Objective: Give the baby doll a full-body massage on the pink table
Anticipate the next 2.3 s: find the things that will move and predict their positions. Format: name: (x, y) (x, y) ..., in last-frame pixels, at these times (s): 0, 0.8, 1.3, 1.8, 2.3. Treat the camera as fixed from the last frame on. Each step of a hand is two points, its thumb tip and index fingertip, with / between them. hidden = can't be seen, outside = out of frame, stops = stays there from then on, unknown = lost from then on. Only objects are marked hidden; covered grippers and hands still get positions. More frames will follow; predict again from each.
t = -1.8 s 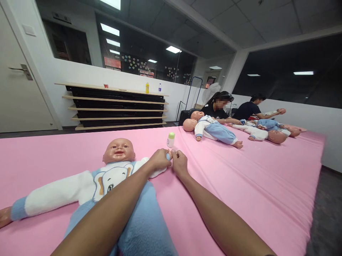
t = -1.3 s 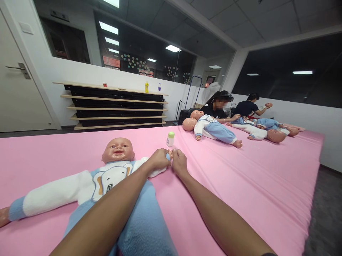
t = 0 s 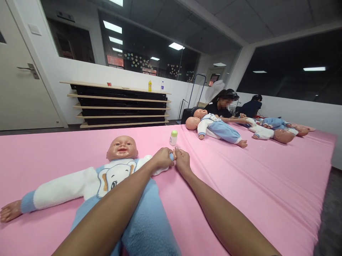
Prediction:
left hand: (170, 164)/(171, 160) (169, 161)/(170, 157) (169, 162)/(170, 159) (172, 162)/(172, 160) (123, 151)/(132, 142)

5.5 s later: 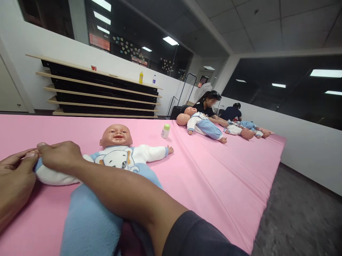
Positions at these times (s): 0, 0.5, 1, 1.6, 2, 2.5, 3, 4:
baby doll in blue and white elephant romper: hidden (116, 182) (124, 174) (120, 176) stops

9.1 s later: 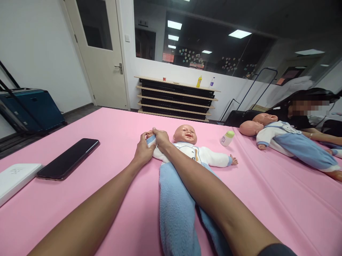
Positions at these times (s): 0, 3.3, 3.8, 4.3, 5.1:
right hand: (152, 127)/(150, 132) (225, 204)/(222, 181) (232, 207)/(245, 180) (227, 194)/(244, 170) (240, 147)/(253, 139)

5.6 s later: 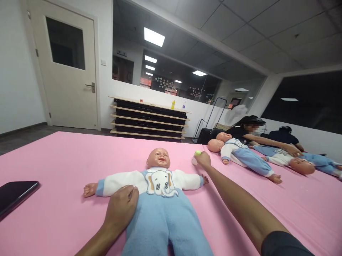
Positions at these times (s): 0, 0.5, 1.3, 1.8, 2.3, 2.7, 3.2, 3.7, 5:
small white bottle with green cap: (196, 157) (196, 157) (220, 172) (237, 214) (209, 204) (183, 195) (178, 191) (185, 190) (225, 182)
left hand: (136, 188)/(131, 200) (138, 190)/(131, 202) (139, 190)/(134, 202) (134, 174)/(131, 183) (168, 177)/(176, 173) (161, 174)/(170, 173) (159, 172)/(169, 169) (159, 172)/(168, 171) (159, 177)/(166, 177)
right hand: (195, 156)/(200, 154) (193, 156)/(199, 149) (220, 170)/(221, 162) (235, 217)/(228, 189) (215, 225)/(202, 184) (191, 216)/(171, 175) (185, 210)/(166, 178) (188, 207)/(177, 174) (229, 182)/(237, 173)

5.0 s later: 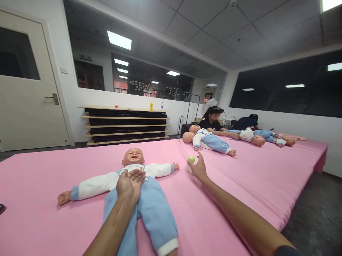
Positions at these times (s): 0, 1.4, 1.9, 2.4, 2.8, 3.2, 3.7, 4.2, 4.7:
baby doll in blue and white elephant romper: (135, 189) hidden hidden (136, 191) (138, 191) (136, 195) stops

